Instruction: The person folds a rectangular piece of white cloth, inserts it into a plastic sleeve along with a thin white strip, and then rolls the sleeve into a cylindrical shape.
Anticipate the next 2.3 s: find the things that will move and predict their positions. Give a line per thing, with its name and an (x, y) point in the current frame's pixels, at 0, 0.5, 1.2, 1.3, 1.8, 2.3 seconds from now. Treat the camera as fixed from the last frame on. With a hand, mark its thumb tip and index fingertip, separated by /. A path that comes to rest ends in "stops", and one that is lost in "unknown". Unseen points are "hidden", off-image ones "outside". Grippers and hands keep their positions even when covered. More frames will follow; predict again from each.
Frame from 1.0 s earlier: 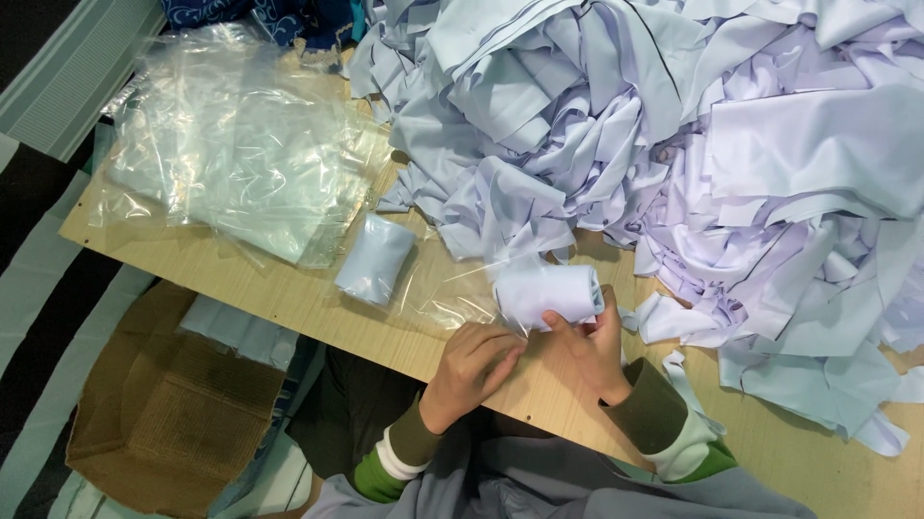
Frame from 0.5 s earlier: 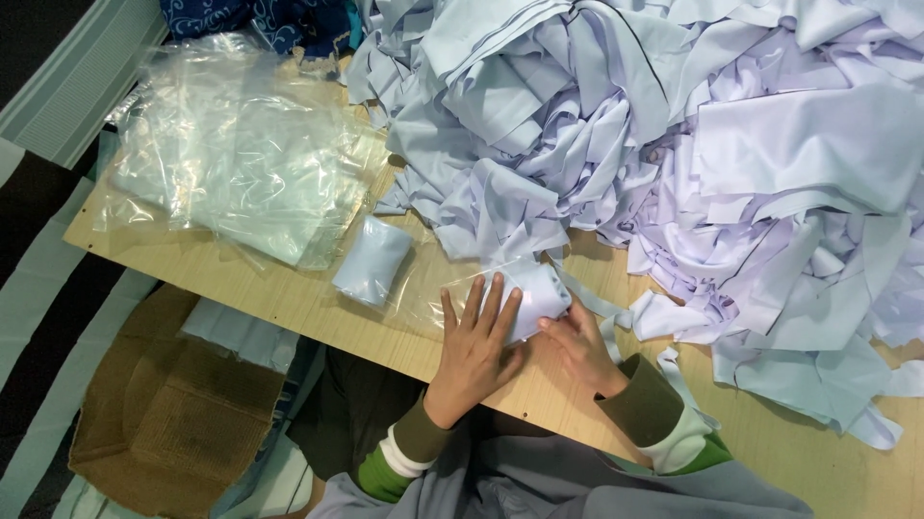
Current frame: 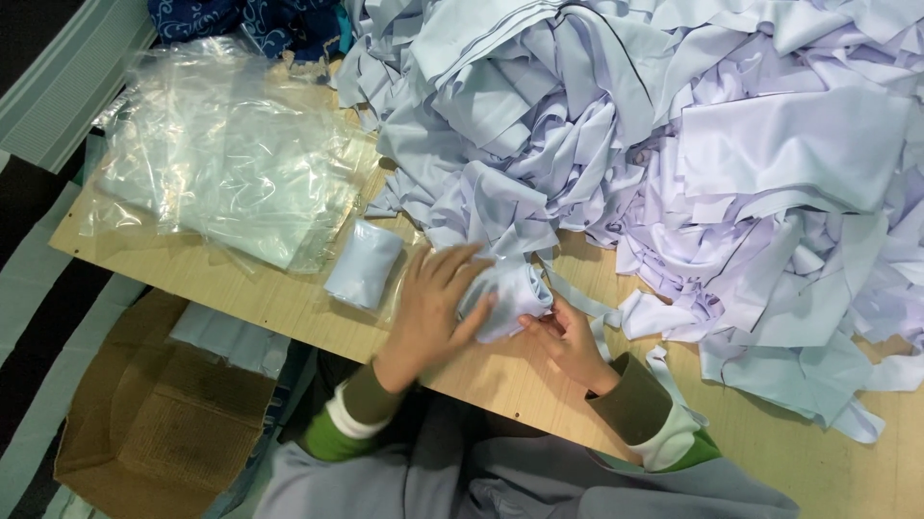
rolled white cloth: (508, 298) (504, 310) (481, 353) (480, 350) (511, 321) (498, 335)
clear plastic sleeve: (459, 300) (465, 316) (472, 360) (473, 357) (504, 330) (524, 327)
left hand: (497, 299)/(495, 260) (523, 296)/(517, 278) (546, 340)/(546, 322) (549, 326)/(550, 300) (546, 316)/(541, 279) (555, 334)/(554, 282)
right hand: (516, 320)/(516, 299) (527, 320)/(521, 292) (512, 348)/(503, 332) (506, 344)/(504, 322) (534, 314)/(544, 299) (531, 324)/(536, 312)

